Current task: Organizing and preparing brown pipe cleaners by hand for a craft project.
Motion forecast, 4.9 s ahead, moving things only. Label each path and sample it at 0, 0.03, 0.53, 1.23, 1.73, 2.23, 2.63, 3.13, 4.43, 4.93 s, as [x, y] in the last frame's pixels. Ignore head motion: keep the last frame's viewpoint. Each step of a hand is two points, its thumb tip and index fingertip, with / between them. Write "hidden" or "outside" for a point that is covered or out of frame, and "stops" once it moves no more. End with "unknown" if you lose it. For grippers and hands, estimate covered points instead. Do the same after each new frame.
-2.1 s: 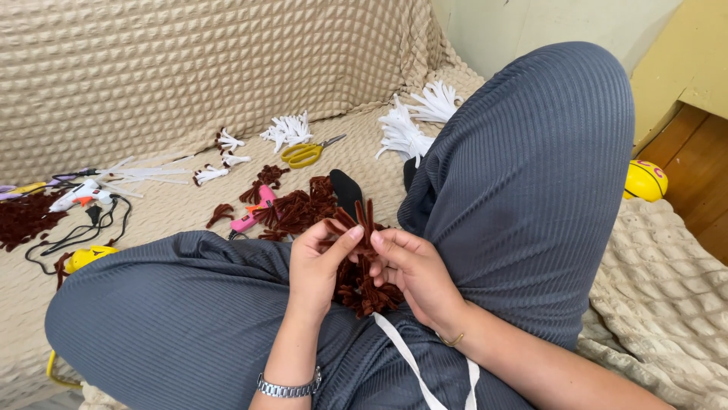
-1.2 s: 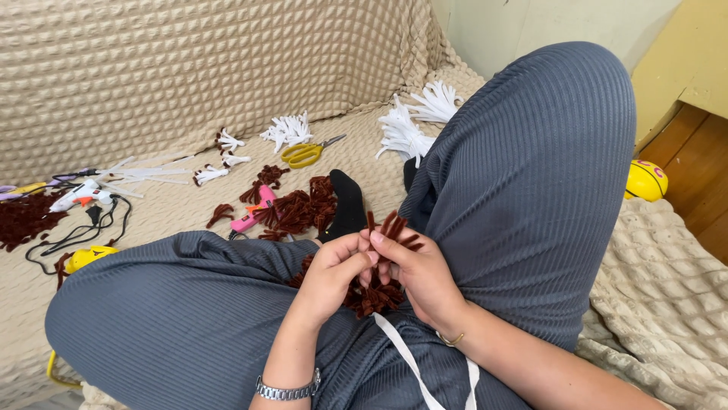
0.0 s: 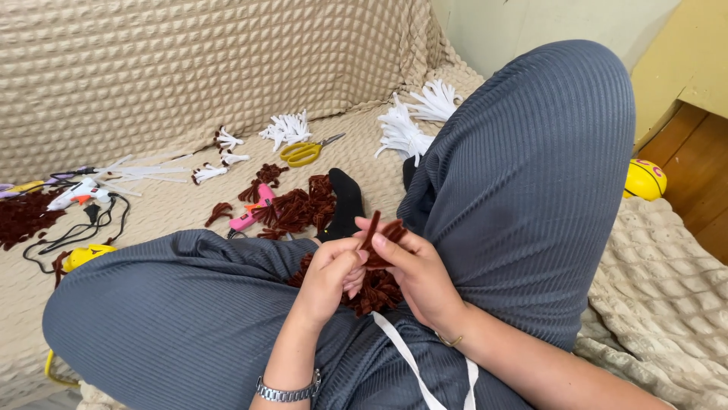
brown pipe cleaner bundle: [381, 241] [381, 241] [384, 243] [375, 253] [373, 243] [367, 235] [368, 239] [367, 241] stops
left hand: [368, 255]/[347, 273] [368, 255]/[347, 273] [373, 254]/[354, 273] [360, 263]/[339, 277] [354, 255]/[350, 270] [381, 260]/[382, 277] [384, 266]/[384, 283] [383, 269]/[384, 285] [384, 275]/[387, 291] [385, 266]/[387, 295]
right hand: [377, 233]/[361, 218] [376, 233]/[360, 220] [408, 216]/[382, 204] [399, 217]/[371, 220] [405, 218]/[375, 208] [382, 233]/[376, 222] [389, 229]/[382, 212] [390, 230]/[386, 207] [375, 242]/[373, 223] [387, 231]/[381, 220]

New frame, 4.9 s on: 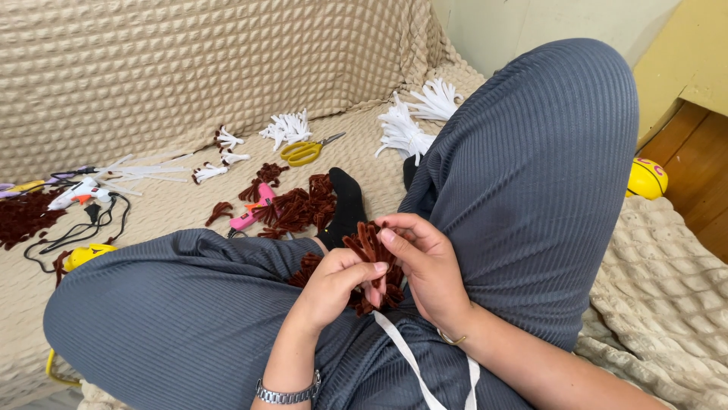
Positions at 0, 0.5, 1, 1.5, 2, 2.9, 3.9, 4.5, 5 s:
left hand: [385, 266]/[388, 294] [387, 265]/[388, 297] [384, 266]/[386, 297] [386, 268]/[389, 296] [385, 269]/[387, 295] [385, 267]/[388, 293] [388, 278]/[389, 300] [384, 276]/[388, 300] [386, 282]/[382, 311]
right hand: [387, 230]/[381, 219] [385, 232]/[380, 219] [380, 238]/[372, 219] [385, 231]/[375, 223] [377, 242]/[373, 228] [390, 234]/[389, 235] [378, 240]/[373, 232] [368, 252]/[377, 202] [368, 250]/[364, 238]

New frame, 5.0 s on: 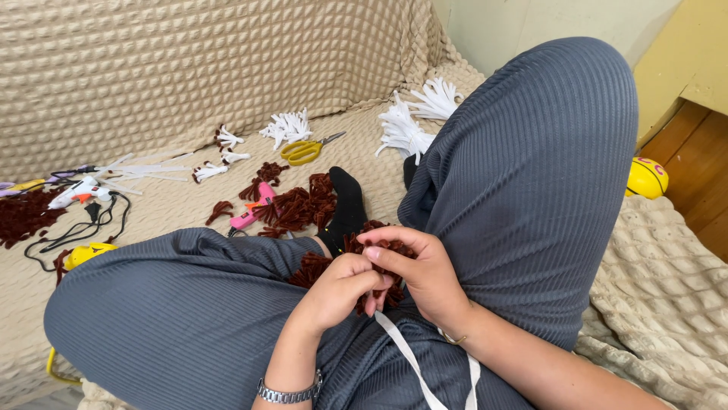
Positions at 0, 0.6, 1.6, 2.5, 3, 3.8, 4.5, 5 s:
brown pipe cleaner bundle: [375, 244] [374, 244] [368, 241] [304, 208] [303, 208] hidden hidden hidden
brown pipe cleaner bundle: hidden hidden hidden hidden hidden [362, 227] [363, 229] [380, 222]
left hand: [387, 282]/[383, 310] [385, 273]/[388, 294] [379, 256]/[383, 285] [323, 200]/[294, 217] [315, 246]/[309, 250] [364, 233]/[365, 218] [365, 232]/[362, 223] [365, 230]/[371, 227]
right hand: [368, 250]/[364, 237] [370, 254]/[379, 204] [380, 228]/[375, 221] [401, 217]/[388, 203] [392, 225]/[381, 213] [374, 242]/[364, 230] [362, 251]/[350, 265] [392, 226]/[371, 241]

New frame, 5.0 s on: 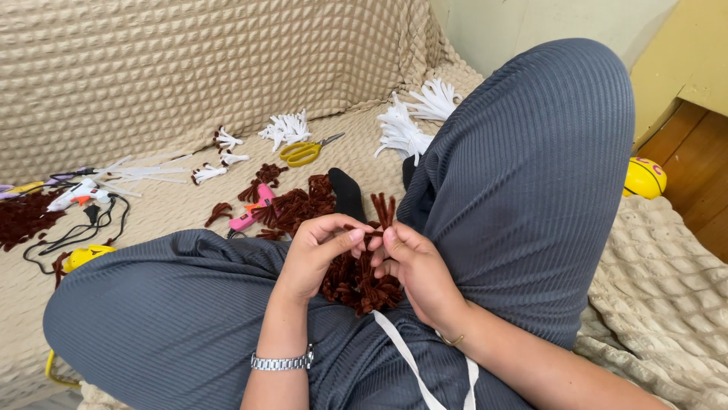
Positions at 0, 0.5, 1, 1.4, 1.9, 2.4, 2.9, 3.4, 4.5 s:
brown pipe cleaner bundle: [378, 223] [361, 228] [357, 226] [360, 232] [371, 230] stops
left hand: [362, 232]/[368, 228] [366, 233]/[360, 227] [361, 226]/[360, 221] [364, 233]/[359, 237] [381, 257]/[373, 248] [374, 249]/[369, 250] [374, 252]/[370, 244] [372, 246]/[369, 244] [378, 251]/[378, 247]
right hand: [389, 227]/[369, 243] [377, 233]/[361, 252] [370, 236]/[357, 256] [361, 244]/[361, 241] [377, 234]/[374, 241] [374, 235]/[367, 238] [372, 234]/[366, 235] [385, 225]/[377, 233] [378, 230]/[380, 236]

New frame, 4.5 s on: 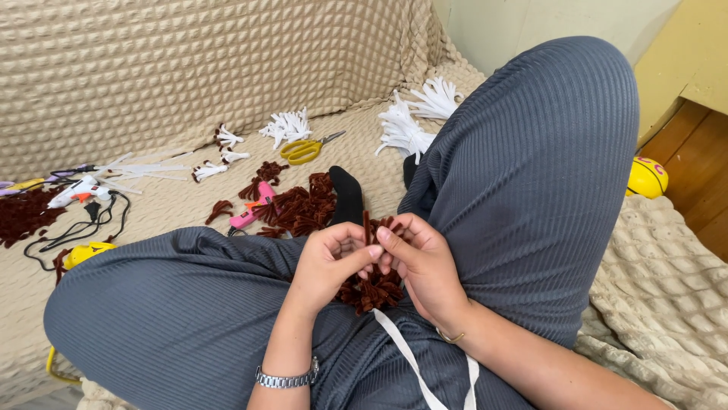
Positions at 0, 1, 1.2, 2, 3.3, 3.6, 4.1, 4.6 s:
left hand: [380, 250]/[379, 246] [386, 259]/[386, 249] [381, 253]/[387, 256] [372, 244]/[378, 244] [384, 252]/[387, 273] [368, 234]/[372, 270] [366, 236]/[361, 279] [372, 242]/[376, 267]
right hand: [380, 229]/[382, 235] [378, 228]/[368, 235] [379, 227]/[368, 228] [392, 224]/[372, 227] [382, 224]/[373, 246] [376, 226]/[367, 235] [379, 228]/[379, 250] [377, 229]/[373, 223]

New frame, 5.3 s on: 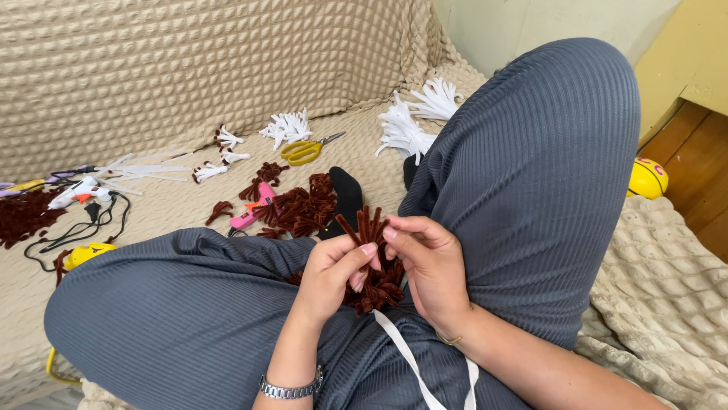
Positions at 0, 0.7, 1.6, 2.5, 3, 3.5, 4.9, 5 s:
left hand: [372, 244]/[379, 265] [373, 247]/[379, 268] [375, 248]/[381, 266] [379, 252]/[384, 271] [380, 251]/[385, 272] [382, 255]/[382, 276] stops

